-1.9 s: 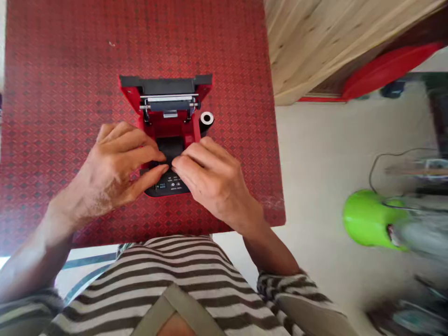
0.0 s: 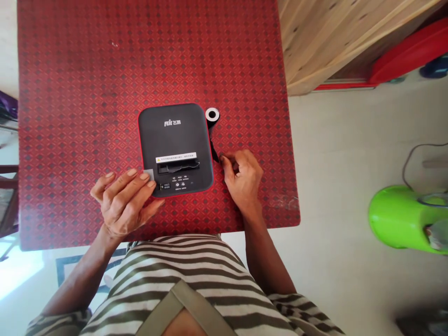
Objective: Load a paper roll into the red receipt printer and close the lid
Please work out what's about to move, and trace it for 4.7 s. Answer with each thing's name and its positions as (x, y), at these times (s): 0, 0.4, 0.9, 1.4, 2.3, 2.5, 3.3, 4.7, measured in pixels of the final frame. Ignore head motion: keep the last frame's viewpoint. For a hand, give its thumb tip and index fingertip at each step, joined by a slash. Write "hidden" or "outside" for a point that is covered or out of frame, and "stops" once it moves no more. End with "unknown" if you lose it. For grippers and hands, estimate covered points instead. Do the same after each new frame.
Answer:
red receipt printer with black lid: (175, 150) (175, 150) (175, 146) (170, 137) stops
black paper roll with white end: hidden hidden (174, 150) (169, 149) (237, 108) (235, 108) (235, 112) (235, 112)
black paper roll with white end: (211, 118) (211, 118) (211, 118) (211, 118) (211, 118) (211, 118) (216, 107) hidden
right hand: (223, 158)/(221, 164) (223, 157)/(222, 163) (227, 153)/(223, 156) (164, 138)/(166, 147) (229, 107)/(240, 104) (227, 119)/(240, 105) (217, 114)/(214, 101) (164, 139)/(162, 150)

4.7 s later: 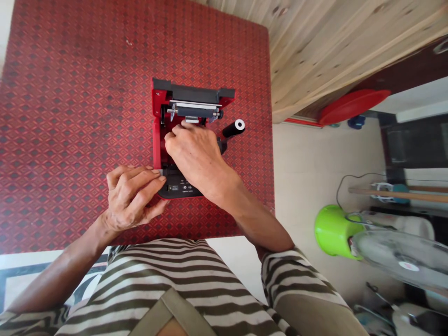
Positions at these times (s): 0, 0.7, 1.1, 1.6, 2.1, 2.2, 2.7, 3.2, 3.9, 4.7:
red receipt printer with black lid: (188, 136) (188, 136) (188, 136) (187, 152) (188, 153) (187, 140) stops
black paper roll with white end: hidden (181, 151) (185, 152) hidden hidden hidden hidden hidden (173, 146) (225, 176)
left hand: (167, 196)/(166, 182) (167, 205)/(162, 182) (174, 110)/(157, 18) (184, 208)/(188, 160) (185, 204)/(186, 165) (177, 204)/(178, 171) (169, 195)/(168, 184) (169, 194)/(158, 178) stops
right hand: (175, 141)/(168, 151) (196, 165)/(189, 169) (197, 183)/(187, 179) (198, 190)/(190, 189) (230, 179)/(228, 177) (230, 177)/(224, 182) (209, 176)/(207, 184) (223, 173)/(219, 179) (178, 139)/(169, 143) (221, 183)/(224, 170)

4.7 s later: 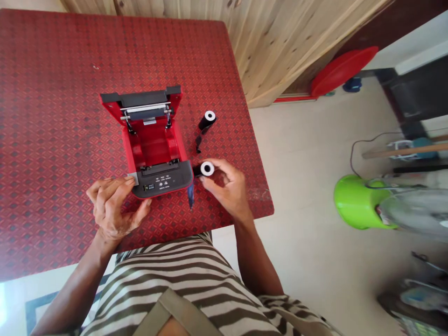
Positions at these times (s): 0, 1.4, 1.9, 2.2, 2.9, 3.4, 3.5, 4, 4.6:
red receipt printer with black lid: (152, 145) (152, 145) (152, 145) (152, 145) (152, 145) (155, 149) (156, 149) (156, 153) (152, 141)
black paper roll with white end: (207, 120) (175, 139) (151, 153) (152, 154) (152, 152) (153, 152) hidden hidden hidden
black paper roll with white end: (204, 169) (196, 174) stops
left hand: (149, 197)/(132, 184) (149, 198)/(133, 183) (152, 199)/(136, 185) (152, 199)/(136, 185) (143, 213)/(124, 185) (125, 123)/(120, 80) (145, 180)/(146, 140) (163, 201)/(154, 158) (150, 203)/(138, 183)
right hand: (200, 176)/(200, 164) (178, 151)/(165, 128) (153, 143)/(152, 155) (153, 146)/(151, 152) (153, 163)/(153, 170) (166, 175)/(154, 178) (165, 178)/(154, 178) (165, 178)/(153, 178) (198, 148)/(194, 148)

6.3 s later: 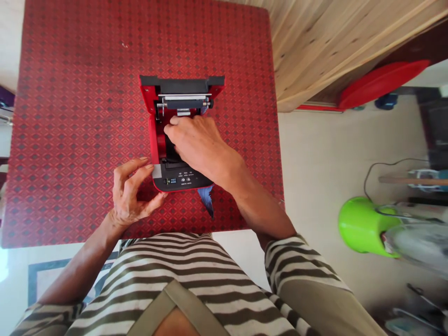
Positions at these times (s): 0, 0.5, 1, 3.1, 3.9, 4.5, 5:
red receipt printer with black lid: (182, 133) (182, 133) (182, 133) (182, 133) (181, 147) stops
black paper roll with white end: (174, 145) (242, 111) (212, 127) stops
black paper roll with white end: (217, 174) (217, 174) (217, 174) (179, 145) hidden hidden hidden
right hand: (179, 132)/(170, 139) (222, 125)/(231, 110) (209, 140)/(215, 124) (179, 172)/(177, 170) (188, 175)/(188, 173) (217, 166)/(213, 174) (211, 165)/(210, 173)

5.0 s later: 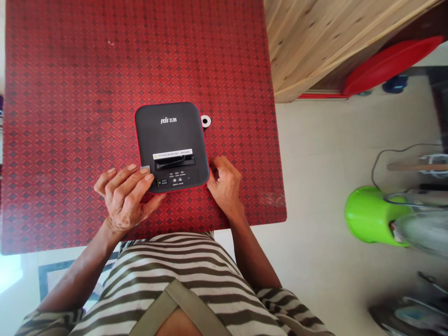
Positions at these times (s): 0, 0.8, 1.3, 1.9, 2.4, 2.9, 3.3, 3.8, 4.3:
red receipt printer with black lid: (171, 147) (171, 138) (173, 132) (167, 133) (165, 131) (168, 134) stops
black paper roll with white end: (205, 122) (205, 122) (205, 122) (205, 122) (205, 122) (222, 124) (169, 143) (169, 146) (166, 147)
black paper roll with white end: hidden (167, 148) (163, 142) (222, 158) (207, 158) stops
left hand: (163, 189)/(155, 182) (163, 191)/(151, 177) (162, 190)/(154, 180) (171, 192)/(139, 149) (167, 191)/(137, 149) (170, 192)/(139, 148) (169, 192)/(139, 149) (169, 191)/(139, 149) (164, 196)/(137, 148)
right hand: (206, 163)/(206, 170) (190, 146)/(182, 147) (165, 139)/(159, 138) (215, 164)/(219, 151) (220, 155)/(214, 141) (213, 140)/(211, 122) (175, 148)/(168, 149) (170, 140)/(167, 145) (170, 170)/(162, 169)

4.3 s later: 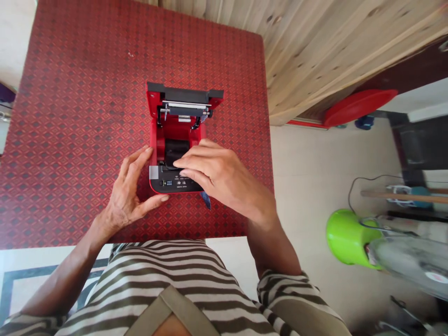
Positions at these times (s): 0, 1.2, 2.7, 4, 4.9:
red receipt printer with black lid: (181, 138) (181, 151) (180, 144) (181, 138) (181, 138)
left hand: (169, 198)/(152, 149) (182, 201)/(187, 157) (166, 191)/(158, 172) (163, 190)/(158, 177) (162, 190)/(157, 176)
right hand: (180, 173)/(171, 172) (189, 179)/(179, 178) (222, 155)/(216, 157) (182, 148)/(176, 151) (173, 152)/(168, 151)

